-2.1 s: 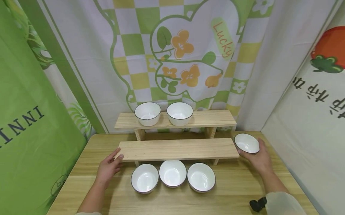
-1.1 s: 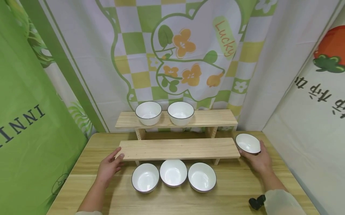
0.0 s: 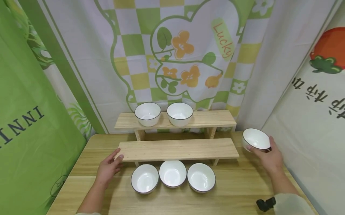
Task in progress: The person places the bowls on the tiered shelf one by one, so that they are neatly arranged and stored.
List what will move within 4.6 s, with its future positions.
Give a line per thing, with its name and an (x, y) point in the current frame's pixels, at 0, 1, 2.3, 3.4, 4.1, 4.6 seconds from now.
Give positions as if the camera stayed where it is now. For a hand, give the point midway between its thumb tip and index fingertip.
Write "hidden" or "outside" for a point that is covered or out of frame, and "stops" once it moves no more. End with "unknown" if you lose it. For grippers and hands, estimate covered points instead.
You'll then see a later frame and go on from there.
white bowl with dark rim: (256, 140) (257, 131) (249, 121) (229, 115) (220, 114) (215, 113)
right hand: (262, 141) (263, 131) (256, 121) (235, 115) (225, 114) (219, 112)

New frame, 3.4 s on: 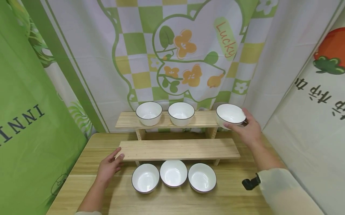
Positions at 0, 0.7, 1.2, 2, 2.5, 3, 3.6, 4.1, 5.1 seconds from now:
white bowl with dark rim: (231, 115) (221, 114) (217, 113) (214, 112) stops
right hand: (237, 115) (227, 114) (221, 112) (217, 111) (220, 113) (230, 117) (232, 126) (232, 133) (232, 144)

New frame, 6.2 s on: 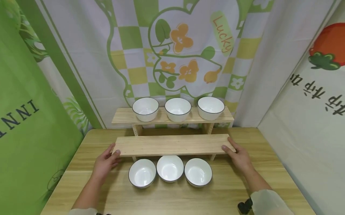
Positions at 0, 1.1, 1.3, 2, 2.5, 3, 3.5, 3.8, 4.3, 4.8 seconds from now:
white bowl with dark rim: (142, 173) (142, 173) (142, 173) (142, 173) (142, 173) (142, 173) (141, 172) (140, 170) (142, 167) (147, 161)
left hand: (120, 146) (123, 163) (129, 166) (138, 172) (141, 173) (142, 172) (141, 171) (141, 169) (144, 166) (147, 160)

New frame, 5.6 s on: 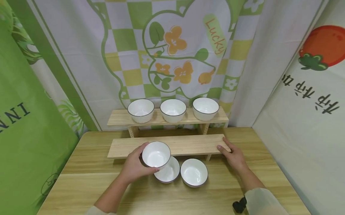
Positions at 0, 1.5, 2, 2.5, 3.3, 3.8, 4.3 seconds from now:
white bowl with dark rim: (156, 155) (186, 149) (191, 148) (197, 147) (204, 142) stops
left hand: (157, 155) (186, 147) (191, 146) (197, 145) (204, 140) stops

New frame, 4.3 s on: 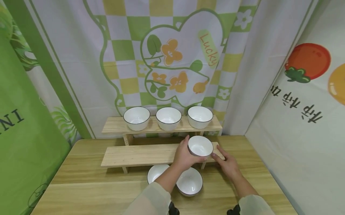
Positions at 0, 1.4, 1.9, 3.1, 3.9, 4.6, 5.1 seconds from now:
white bowl with dark rim: (157, 174) (157, 174) (157, 174) (157, 174) (156, 183) stops
left hand: (199, 145) (185, 149) (176, 152) (163, 168) (157, 176) (159, 177) (160, 177)

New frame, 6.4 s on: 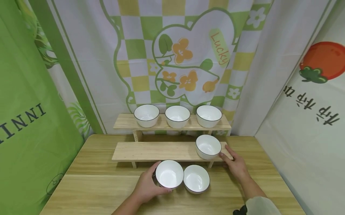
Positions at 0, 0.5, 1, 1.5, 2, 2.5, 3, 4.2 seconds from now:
white bowl with dark rim: (170, 174) (171, 169) (171, 163) (171, 157) (173, 151) (176, 148) (178, 146) (179, 145)
left hand: (168, 173) (169, 168) (170, 163) (170, 157) (173, 151) (175, 148) (177, 146) (179, 144)

